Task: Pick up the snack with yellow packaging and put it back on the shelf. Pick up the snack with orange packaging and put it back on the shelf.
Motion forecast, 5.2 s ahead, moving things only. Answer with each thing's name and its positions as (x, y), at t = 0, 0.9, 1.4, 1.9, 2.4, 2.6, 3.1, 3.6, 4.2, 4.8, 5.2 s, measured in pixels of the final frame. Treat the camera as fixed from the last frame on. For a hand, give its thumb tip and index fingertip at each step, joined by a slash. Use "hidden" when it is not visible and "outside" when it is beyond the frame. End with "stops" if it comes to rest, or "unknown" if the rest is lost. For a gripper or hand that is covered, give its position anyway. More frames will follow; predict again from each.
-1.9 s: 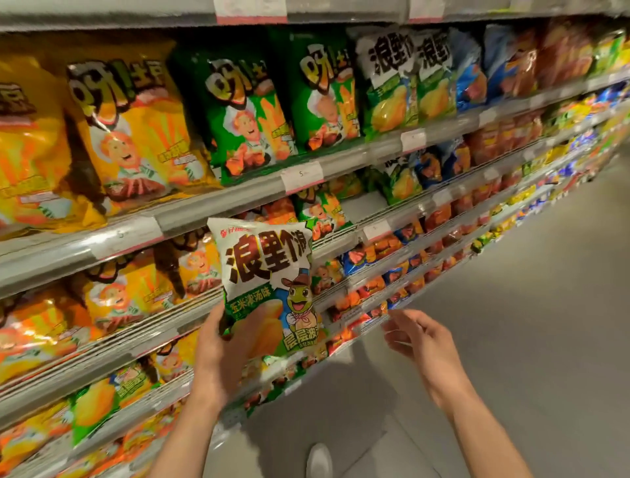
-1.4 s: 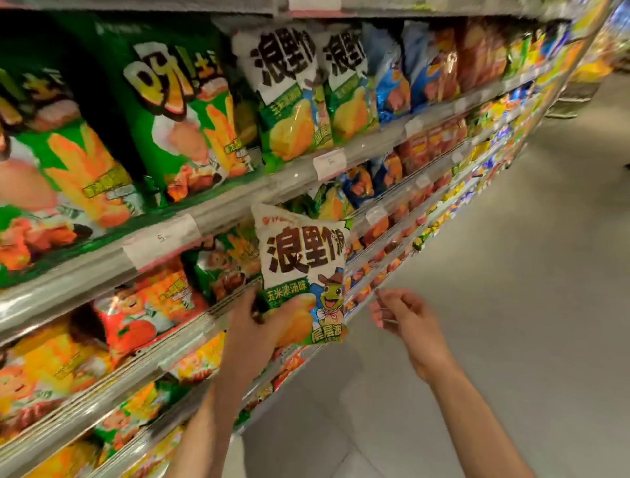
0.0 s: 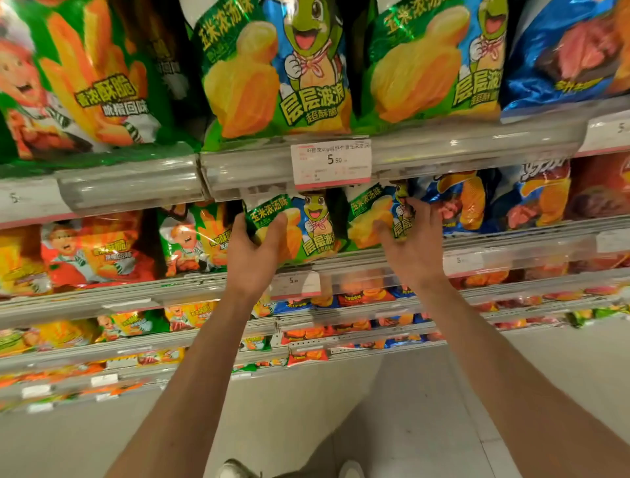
red tomato potato-stick bag: (98, 251) (98, 251) (98, 251) (98, 251) (98, 251) (98, 251) (98, 251) (98, 251) (94, 259) (86, 283) (75, 305)
left hand: (284, 213)/(266, 213) (282, 217)/(259, 207) (289, 215)/(275, 212) (255, 243)/(250, 231) (143, 310)/(146, 304) (71, 316)/(79, 311) outside (42, 248)/(53, 235) (58, 259)/(58, 246) (53, 283)/(53, 264) outside
right hand: (378, 224)/(404, 205) (368, 211)/(401, 202) (358, 223)/(386, 196) (372, 238)/(398, 216) (313, 282)/(311, 282) (263, 291)/(258, 295) (147, 296)/(146, 296) (122, 256)/(148, 242) (109, 251)/(140, 246) (70, 269)/(101, 256) (70, 310)/(83, 288)

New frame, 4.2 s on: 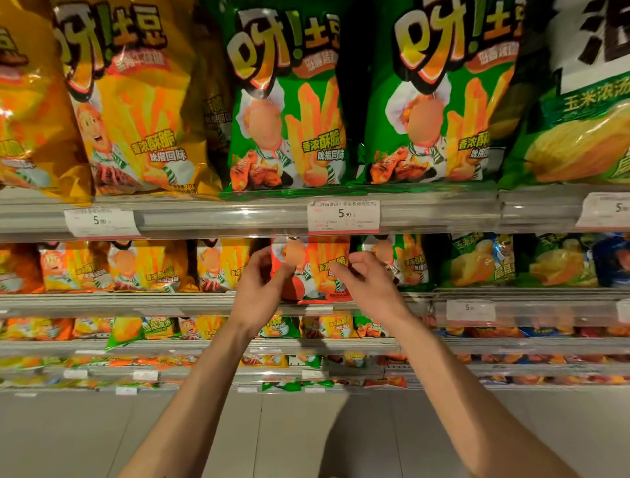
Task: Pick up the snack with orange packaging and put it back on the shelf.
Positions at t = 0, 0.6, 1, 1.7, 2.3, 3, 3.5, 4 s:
red tomato potato-stick bag: (311, 266) (321, 289) (313, 307) (210, 338) (19, 365) outside outside outside
left hand: (291, 263)/(283, 251) (295, 285)/(289, 268) (251, 313)/(248, 310) (80, 377)/(81, 367) outside outside outside outside
right hand: (333, 261)/(343, 258) (329, 276)/(330, 265) (318, 311)/(321, 293) (215, 349)/(220, 328) (36, 377)/(40, 358) outside outside outside

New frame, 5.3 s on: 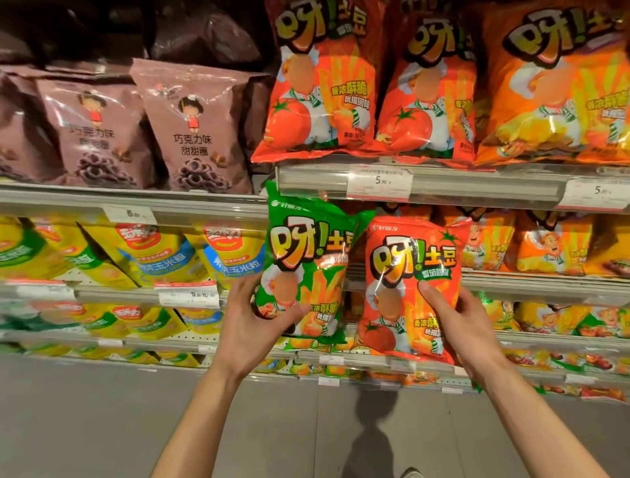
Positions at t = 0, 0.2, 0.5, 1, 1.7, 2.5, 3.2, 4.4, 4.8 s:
red tomato potato-stick bag: (411, 288) (393, 278) (376, 271) (337, 238) (321, 225) (322, 230) stops
green potato-stick bag: (307, 266) (295, 276) (268, 274) (226, 216) (228, 222) (234, 240) (371, 283) outside outside
left hand: (306, 306)/(277, 278) (294, 320)/(267, 292) (266, 326)/(237, 293) (242, 265)/(215, 258) (254, 271)/(215, 250) (262, 291)/(230, 266) (408, 340)/(368, 306) outside outside
right hand: (422, 284)/(420, 284) (403, 271)/(401, 275) (387, 261)/(387, 265) (353, 201)/(368, 213) (328, 232)/(342, 224) (353, 251)/(359, 250) (531, 341)/(522, 339) outside outside

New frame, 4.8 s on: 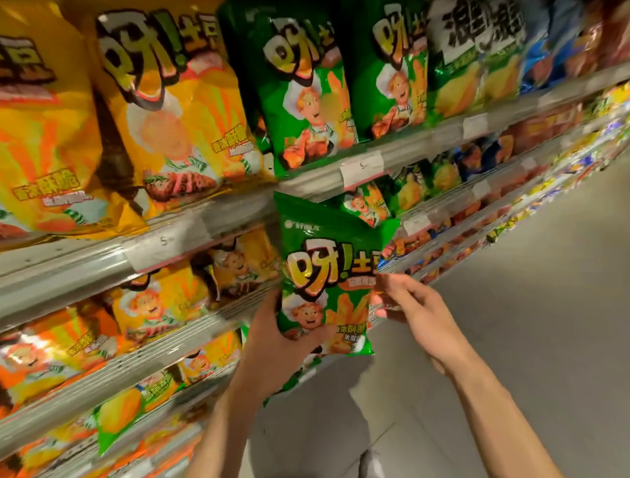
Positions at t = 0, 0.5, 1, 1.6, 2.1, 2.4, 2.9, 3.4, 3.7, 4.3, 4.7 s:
green potato-stick bag: (328, 278) (369, 263) (339, 243) (305, 233) (312, 231) (310, 229) (310, 229) (310, 229) hidden hidden hidden
left hand: (331, 330)/(308, 291) (383, 300)/(361, 278) (329, 254)/(295, 249) (269, 266)/(240, 246) (274, 262)/(244, 243) (263, 273)/(254, 266) (221, 393)/(216, 389) outside outside outside outside
right hand: (387, 282)/(370, 286) (395, 261)/(389, 273) (361, 241)/(353, 246) (321, 227)/(328, 206) (322, 237)/(329, 202) (342, 235)/(341, 228) (326, 313)/(323, 318) (162, 463)/(160, 471) outside outside outside

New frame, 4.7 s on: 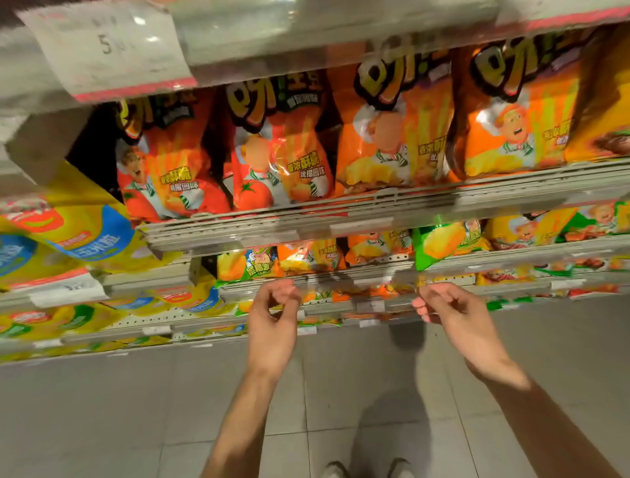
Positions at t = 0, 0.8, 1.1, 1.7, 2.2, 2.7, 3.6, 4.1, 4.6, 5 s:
orange potato-stick bag: (309, 256) (309, 256) (313, 243) (315, 251) (344, 277) (369, 275) (370, 273) (330, 280) (269, 292) (253, 292)
white and green corn snack bag: (450, 242) (450, 242) (450, 242) (450, 242) (450, 242) (450, 242) (443, 225) (407, 260) (328, 264) (309, 258)
left hand: (293, 296)/(297, 291) (312, 253)/(288, 237) (306, 245)/(288, 235) (310, 242)/(281, 227) (337, 271)/(292, 243) (356, 267)/(337, 245) (356, 264)/(329, 239) (312, 273)/(286, 254) (251, 287)/(222, 273) (234, 290)/(206, 276)
right hand: (423, 290)/(418, 293) (368, 241)/(380, 225) (368, 243)/(379, 228) (366, 246)/(379, 220) (380, 255)/(378, 230) (387, 261)/(397, 232) (429, 238)/(474, 209) (400, 270)/(441, 228) (320, 274)/(352, 229) (316, 271)/(334, 227)

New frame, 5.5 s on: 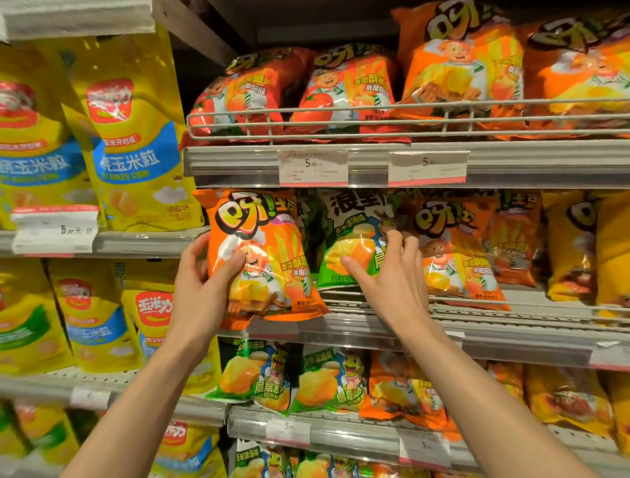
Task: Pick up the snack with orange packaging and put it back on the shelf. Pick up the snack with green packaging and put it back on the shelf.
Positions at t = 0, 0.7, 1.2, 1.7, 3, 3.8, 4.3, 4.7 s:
orange potato-stick bag: (261, 256) (366, 262) (495, 258) (519, 245) (526, 251) (543, 276) stops
white and green corn snack bag: (354, 239) (356, 241) (357, 242) (359, 241) (358, 242) (357, 271) stops
left hand: (240, 254)/(215, 233) (345, 256)/(323, 230) (384, 259)/(360, 234) (385, 265)/(359, 237) (391, 270)/(360, 235) (431, 190)/(440, 190) outside outside
right hand: (346, 256)/(386, 234) (407, 232)/(392, 242) (524, 243)/(523, 244) (552, 236)/(547, 260) (491, 267)/(531, 242) outside/(620, 256) outside unknown

